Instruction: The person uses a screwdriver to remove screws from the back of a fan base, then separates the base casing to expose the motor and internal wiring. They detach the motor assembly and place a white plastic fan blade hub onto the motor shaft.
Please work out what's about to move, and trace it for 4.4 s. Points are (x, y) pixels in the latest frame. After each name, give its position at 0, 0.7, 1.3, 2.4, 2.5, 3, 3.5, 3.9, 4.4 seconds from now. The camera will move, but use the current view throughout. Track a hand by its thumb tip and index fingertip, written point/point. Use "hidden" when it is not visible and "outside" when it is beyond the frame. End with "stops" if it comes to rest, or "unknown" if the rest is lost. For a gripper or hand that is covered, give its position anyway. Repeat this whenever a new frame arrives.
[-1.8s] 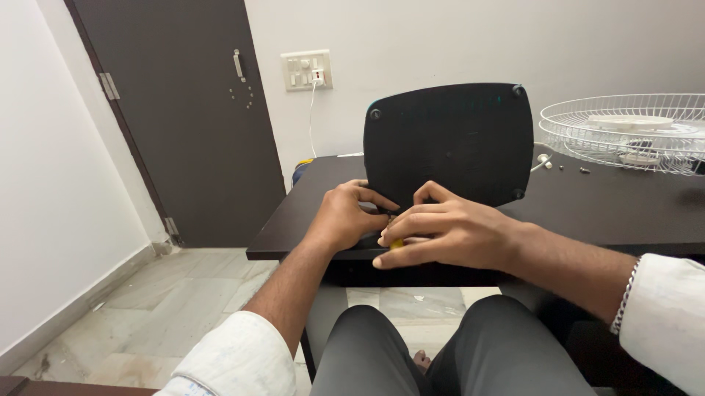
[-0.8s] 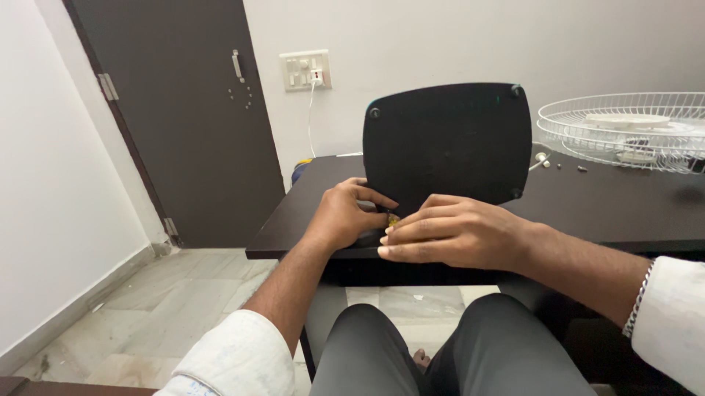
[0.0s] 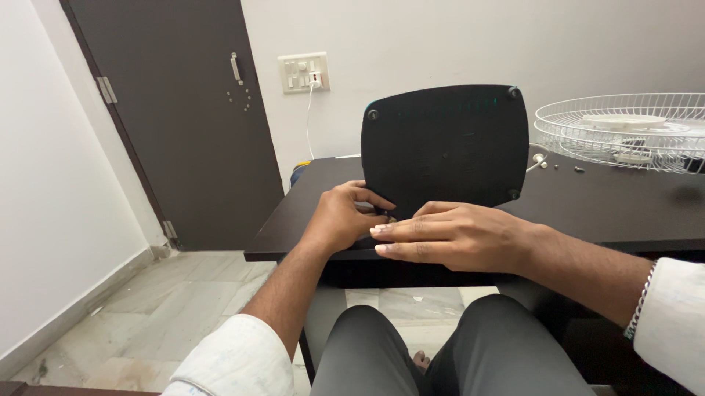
yellow-handled screwdriver: (391, 220) (390, 220) (398, 234) (390, 223) (390, 223) (393, 225) (392, 226) (392, 223) (389, 230)
right hand: (417, 250)/(381, 250) (415, 255)/(381, 250) (407, 250)/(380, 259) (404, 260)/(385, 247) (405, 257)/(388, 251) (404, 267)/(388, 253) (405, 258)/(388, 257) (404, 269)/(386, 257) (401, 270)/(384, 263)

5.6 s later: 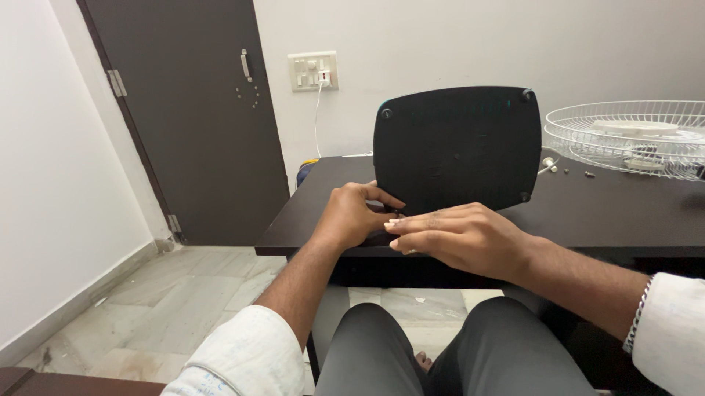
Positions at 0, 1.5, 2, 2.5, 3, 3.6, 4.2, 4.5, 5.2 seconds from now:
yellow-handled screwdriver: hidden (401, 234) (400, 222) (400, 222) (399, 220) (396, 220) (403, 231) (406, 231) hidden
right hand: (415, 252)/(400, 244) (408, 259)/(383, 255) (419, 250)/(390, 245) (416, 259)/(391, 243) (414, 254)/(392, 239) (414, 254)/(391, 243) (413, 260)/(399, 247) (412, 255)/(389, 247) (417, 248)/(398, 247)

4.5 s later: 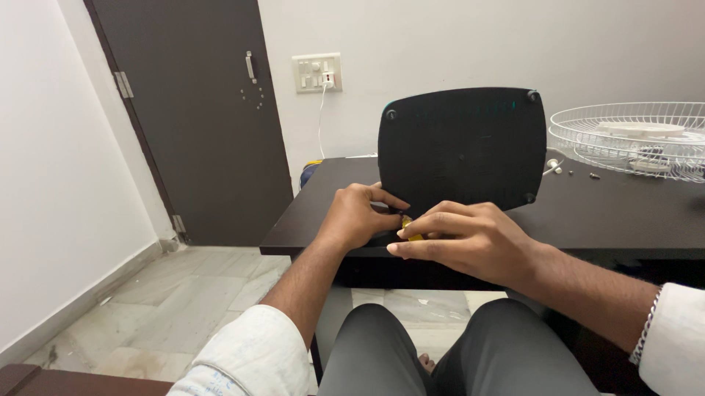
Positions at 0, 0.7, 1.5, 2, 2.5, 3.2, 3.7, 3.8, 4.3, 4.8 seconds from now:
turquoise fan body with black base and motor: (462, 152) (462, 151) (459, 151) (460, 150) (463, 147) (454, 146) (459, 149) (461, 150) (475, 151) (501, 148)
yellow-handled screwdriver: (411, 231) hidden hidden hidden (432, 188) (598, 133) (560, 138) (560, 141) (567, 134) (609, 127)
left hand: (402, 222)/(400, 205) (401, 221)/(402, 205) (399, 220)/(402, 204) (398, 220)/(399, 204) (405, 220)/(400, 202) (401, 214)/(394, 196) (384, 188)/(352, 157) (385, 185)/(356, 152) (422, 188)/(410, 140) (472, 219)/(490, 155)
right hand: (417, 255)/(394, 246) (422, 248)/(403, 247) (418, 242)/(406, 232) (415, 233)/(408, 218) (431, 198)/(428, 176) (576, 126)/(583, 121) (539, 138)/(545, 147) (528, 149)/(541, 145) (537, 149)/(553, 143) (575, 131)/(586, 120)

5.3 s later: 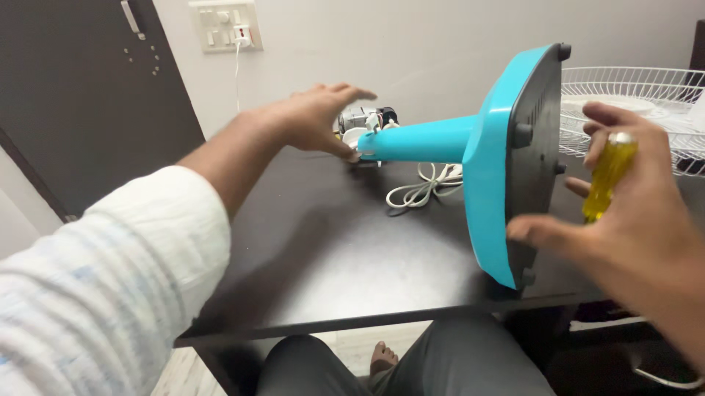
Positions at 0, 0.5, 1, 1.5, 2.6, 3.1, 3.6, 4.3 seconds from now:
turquoise fan body with black base and motor: (476, 148) (472, 139) (454, 174) (272, 180) (294, 176) (295, 156) (304, 160) (321, 164)
yellow-handled screwdriver: (606, 185) (603, 119) (590, 153) (589, 178) hidden hidden (586, 194) (586, 194)
left hand: (342, 162)/(374, 95) (423, 97)/(405, 70) (418, 195)/(404, 98) (177, 177)/(200, 114) (103, 99)/(170, 151) (110, 72)/(176, 97) (186, 48)/(230, 69) unknown
right hand: (515, 227)/(598, 128) (562, 99)/(584, 100) (559, 117)/(538, 141) (584, 187)/(562, 173) (389, 95)/(401, 91) (396, 120)/(399, 125) (455, 130)/(469, 141) (486, 155)/(508, 154)

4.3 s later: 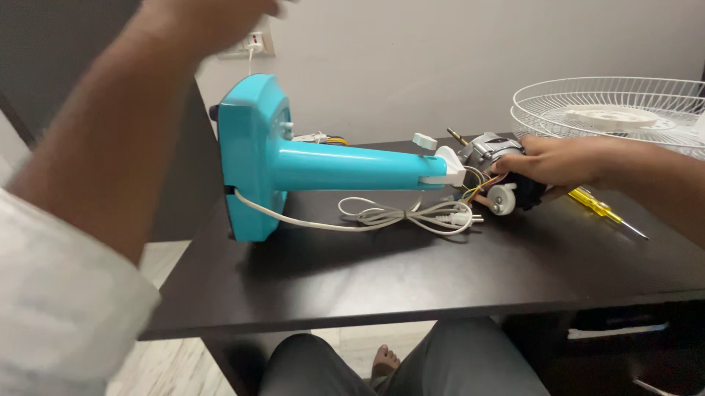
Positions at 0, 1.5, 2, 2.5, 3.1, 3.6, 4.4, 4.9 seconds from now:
turquoise fan body with black base and motor: (331, 165) (307, 152) (301, 151) (309, 152) (312, 151) (304, 145) (298, 143) (309, 148)
right hand: (497, 164)/(519, 164) (467, 157)/(460, 143) stops

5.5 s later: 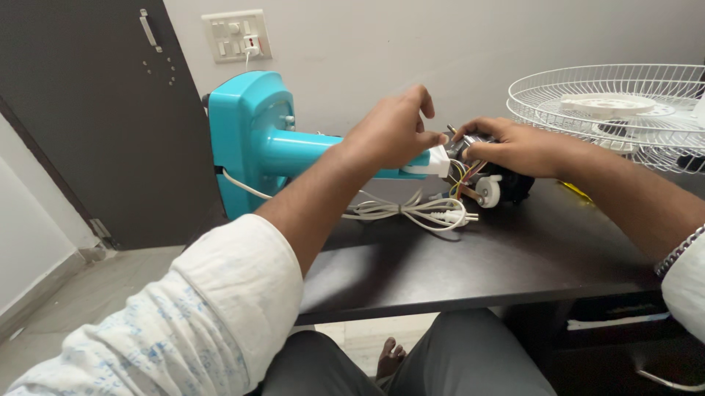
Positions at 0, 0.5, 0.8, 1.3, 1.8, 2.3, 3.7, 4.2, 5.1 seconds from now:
turquoise fan body with black base and motor: (308, 151) (286, 141) (307, 147) (334, 165) (291, 144) (291, 147) (285, 147) (285, 152) (290, 151)
left hand: (443, 140)/(427, 109) (411, 137)/(428, 112) (439, 141)/(443, 110) (405, 150)/(401, 104) (397, 195)/(371, 152) (402, 197)/(367, 157) (394, 198)/(371, 155) (396, 199)/(375, 158) (398, 196)/(376, 145)
right hand: (464, 155)/(456, 138) (462, 153)/(457, 137) (462, 154)/(456, 137) (452, 149)/(447, 122) (426, 155)/(401, 133) (405, 143)/(400, 126) (396, 141)/(417, 143) (392, 138)/(427, 151) (419, 156)/(386, 142)

